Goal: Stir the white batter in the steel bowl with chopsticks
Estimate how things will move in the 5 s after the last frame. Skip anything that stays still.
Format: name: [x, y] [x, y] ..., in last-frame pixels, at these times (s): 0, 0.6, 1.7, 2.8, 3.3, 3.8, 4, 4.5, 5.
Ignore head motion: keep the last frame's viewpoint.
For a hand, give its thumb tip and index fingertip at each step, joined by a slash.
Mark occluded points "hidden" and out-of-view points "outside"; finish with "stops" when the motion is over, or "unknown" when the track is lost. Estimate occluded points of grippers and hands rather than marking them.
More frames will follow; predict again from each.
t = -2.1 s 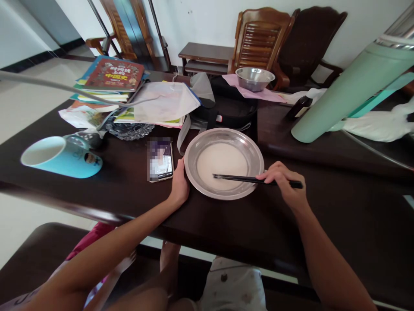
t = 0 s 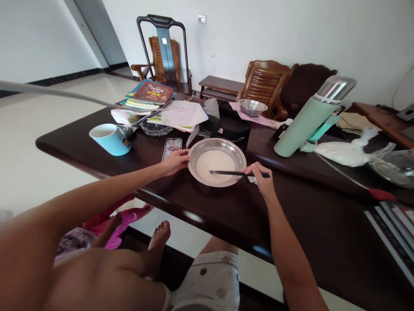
wide steel bowl of white batter: [217, 162] [212, 175] [215, 172] stops
left hand: [196, 160]/[195, 154] [189, 165]/[191, 160] [194, 152]/[198, 155] [189, 153]/[193, 160] stops
right hand: [250, 164]/[245, 175] [252, 164]/[246, 176] [253, 165]/[247, 176] [245, 168]/[239, 178] [251, 166]/[244, 179] [243, 170]/[238, 180] [249, 167]/[242, 178] [241, 171]/[237, 180] [241, 170]/[236, 177]

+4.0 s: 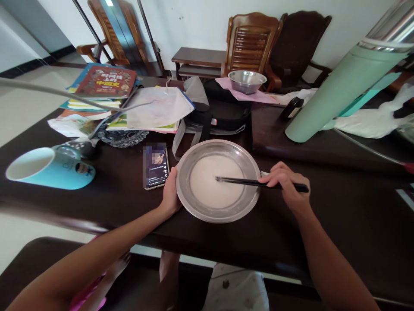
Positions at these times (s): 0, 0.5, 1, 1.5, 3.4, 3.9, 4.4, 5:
pair of black chopsticks: [261, 183] [247, 190] [249, 182] [261, 188] [263, 179] [253, 187] [251, 179] [253, 188]
right hand: [272, 175]/[262, 191] [262, 184]/[255, 195] [260, 182]/[253, 190] [274, 176]/[264, 194] [272, 173]/[262, 187] [267, 176]/[259, 191] [264, 178]/[258, 188] [267, 177]/[260, 191]

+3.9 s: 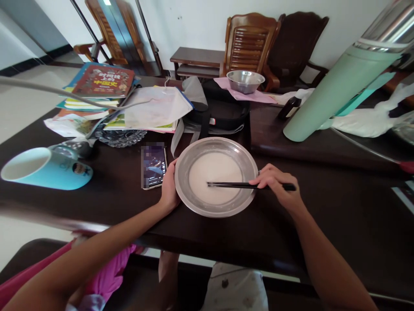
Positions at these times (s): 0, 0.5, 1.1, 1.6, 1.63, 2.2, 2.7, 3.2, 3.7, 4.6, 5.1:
pair of black chopsticks: [251, 186] [250, 178] [252, 188] [249, 178] [252, 178] [249, 187] [251, 178] [260, 187] [244, 182] [261, 184] [245, 186]
right hand: [265, 175]/[257, 190] [262, 177]/[256, 187] [265, 176]/[258, 190] [261, 177]/[255, 188] [264, 175]/[257, 187] [264, 177]/[256, 190] [262, 177]/[255, 187] [270, 174]/[261, 190] [258, 180]/[253, 190] [269, 173]/[261, 190] [259, 180]/[253, 191]

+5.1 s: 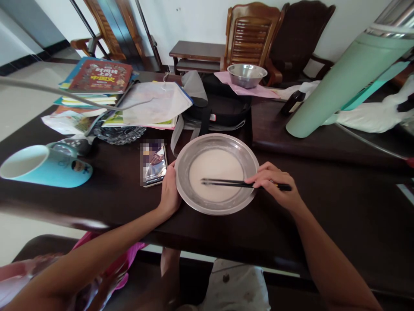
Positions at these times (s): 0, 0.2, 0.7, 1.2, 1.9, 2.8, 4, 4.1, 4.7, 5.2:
pair of black chopsticks: [246, 184] [263, 180] [246, 184] [256, 178] [250, 178] [259, 185] [246, 184] [253, 177] [245, 183] [256, 176]
right hand: [261, 177]/[255, 189] [271, 170]/[262, 186] [261, 178]/[254, 189] [265, 175]/[257, 186] [261, 176]/[255, 186] [270, 173]/[261, 189] [259, 181]/[253, 190] [262, 175]/[256, 185] [260, 181]/[254, 191] [264, 173]/[257, 184]

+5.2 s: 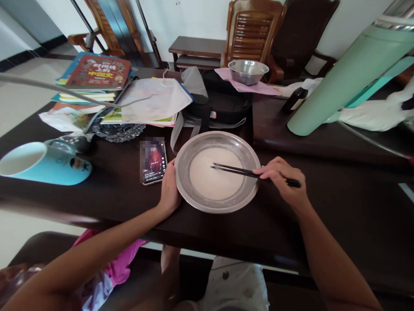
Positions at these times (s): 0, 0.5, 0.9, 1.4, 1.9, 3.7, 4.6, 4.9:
pair of black chopsticks: [256, 175] [258, 181] [256, 183] [248, 178] [262, 179] [262, 181] [247, 182] [248, 182]
right hand: [265, 172]/[258, 182] [268, 171]/[260, 187] [269, 172]/[260, 188] [260, 176]/[255, 184] [272, 168]/[263, 186] [273, 169]/[263, 186] [263, 177]/[256, 187] [263, 175]/[257, 187]

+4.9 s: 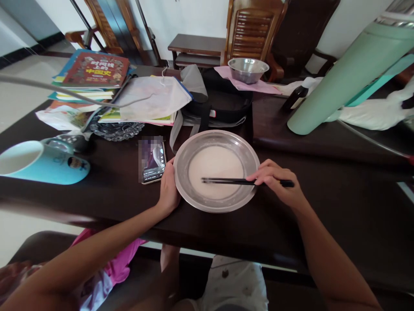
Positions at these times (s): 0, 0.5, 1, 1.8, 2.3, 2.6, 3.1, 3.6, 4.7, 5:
pair of black chopsticks: [248, 181] [256, 174] [255, 181] [246, 179] [261, 177] [253, 174] [259, 181] [246, 178] [248, 177] [247, 181]

